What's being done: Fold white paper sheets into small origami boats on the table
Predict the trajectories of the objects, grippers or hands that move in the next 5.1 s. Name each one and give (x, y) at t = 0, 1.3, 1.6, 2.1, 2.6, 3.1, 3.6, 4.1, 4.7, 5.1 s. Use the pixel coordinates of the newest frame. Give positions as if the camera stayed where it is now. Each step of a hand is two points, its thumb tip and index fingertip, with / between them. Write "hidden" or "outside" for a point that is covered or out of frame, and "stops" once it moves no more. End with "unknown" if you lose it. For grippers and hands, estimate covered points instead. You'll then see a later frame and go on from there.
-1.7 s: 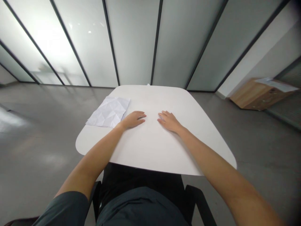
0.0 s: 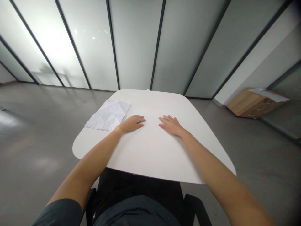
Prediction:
creased white paper sheet: (109, 115) (108, 115) (109, 115) (119, 116) (135, 120) (143, 123) (150, 124) (151, 125) (153, 124) (155, 124)
left hand: (144, 125)/(145, 121) (124, 116)/(123, 110) (124, 117)/(124, 112) (131, 113)/(131, 113) (154, 126)/(151, 125) (151, 127)/(153, 126) (142, 127)/(143, 122) (138, 127)/(141, 121) (139, 132)/(142, 125) (137, 136)/(144, 126)

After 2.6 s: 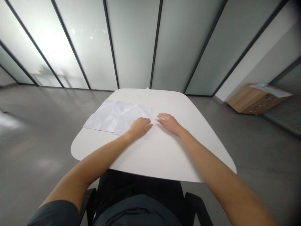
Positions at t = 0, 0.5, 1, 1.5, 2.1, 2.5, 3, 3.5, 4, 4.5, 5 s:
creased white paper sheet: (133, 119) (142, 122) (149, 123) (149, 124) (152, 123) stops
left hand: (152, 125)/(150, 124) (150, 126)/(152, 125) (140, 126)/(142, 121) (137, 126)/(139, 120) (138, 131)/(141, 125) (136, 136)/(143, 125) (134, 137)/(143, 125) (140, 120)/(139, 114) (140, 118)/(138, 111) (140, 117)/(136, 109) (137, 121)/(138, 115)
right hand: (158, 120)/(156, 117) (155, 124)/(153, 120) (163, 126)/(160, 120) (163, 126)/(160, 121) (165, 126)/(162, 120) (166, 125)/(163, 120) (166, 126)/(163, 120) (165, 125)/(162, 120) (165, 126)/(162, 120) (165, 127)/(164, 114) (166, 128)/(171, 109)

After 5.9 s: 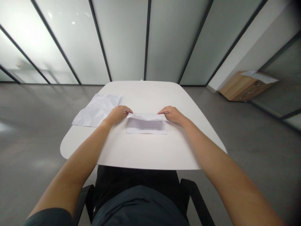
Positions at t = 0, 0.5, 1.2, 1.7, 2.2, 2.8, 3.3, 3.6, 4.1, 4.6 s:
left hand: (126, 113)/(132, 114) (128, 114)/(133, 114) (135, 117)/(136, 115) (140, 121)/(141, 114) (138, 125)/(142, 115) (143, 118)/(141, 114) (142, 122)/(140, 110) (139, 124)/(135, 109) (136, 125)/(133, 109) (136, 117)/(132, 105)
right hand: (164, 114)/(158, 115) (159, 116)/(157, 117) (149, 120)/(146, 118) (145, 123)/(144, 114) (147, 126)/(145, 114) (147, 118)/(145, 114) (149, 120)/(147, 112) (151, 120)/(150, 111) (152, 120)/(150, 111) (147, 118)/(143, 113)

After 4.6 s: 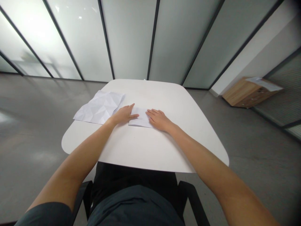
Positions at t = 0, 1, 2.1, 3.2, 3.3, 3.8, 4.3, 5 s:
creased white paper sheet: (146, 117) (145, 117) (145, 118) (146, 116) (146, 116) (145, 114) (146, 114) (151, 109)
left hand: (138, 116)/(134, 104) (136, 114)/(134, 101) (135, 116)/(138, 109) (137, 114)/(137, 104) (137, 113)/(137, 103) (136, 111)/(137, 104) (132, 112)/(131, 100) (145, 107)/(142, 96)
right hand: (150, 118)/(146, 112) (149, 118)/(146, 113) (150, 118)/(146, 112) (151, 118)/(148, 111) (152, 117)/(148, 109) (153, 116)/(152, 105) (158, 115)/(158, 109) (152, 109)/(150, 107)

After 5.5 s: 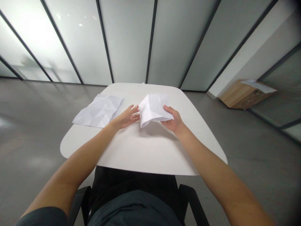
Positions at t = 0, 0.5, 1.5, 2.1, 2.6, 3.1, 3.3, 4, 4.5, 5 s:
creased white paper sheet: (154, 110) (146, 111) (144, 120) (143, 121) (144, 121) (146, 120) (147, 119) stops
left hand: (139, 106)/(139, 105) (136, 108)/(134, 105) (132, 118)/(137, 114) (140, 118)/(140, 118) (138, 120)/(143, 116) (140, 120)/(145, 113) (140, 120)/(145, 112) (141, 120)/(145, 113) (142, 120)/(147, 114) (141, 120)/(146, 115)
right hand: (163, 105)/(155, 106) (158, 111)/(159, 111) (158, 121)/(149, 118) (151, 121)/(146, 117) (151, 122)/(144, 117) (152, 120)/(146, 115) (152, 119)/(151, 111) (157, 118)/(156, 107) (155, 121)/(149, 118) (159, 124)/(155, 123)

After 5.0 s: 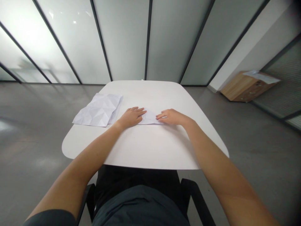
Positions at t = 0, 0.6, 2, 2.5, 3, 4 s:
left hand: (141, 117)/(146, 111) (141, 121)/(143, 118) (134, 116)/(138, 113) (145, 116)/(142, 117) (138, 117)/(136, 116) (136, 118)/(137, 110)
right hand: (159, 120)/(155, 120) (156, 125)/(154, 118) (155, 116)/(152, 110) (147, 117)/(148, 117) (157, 116)/(157, 114) (157, 118)/(155, 113)

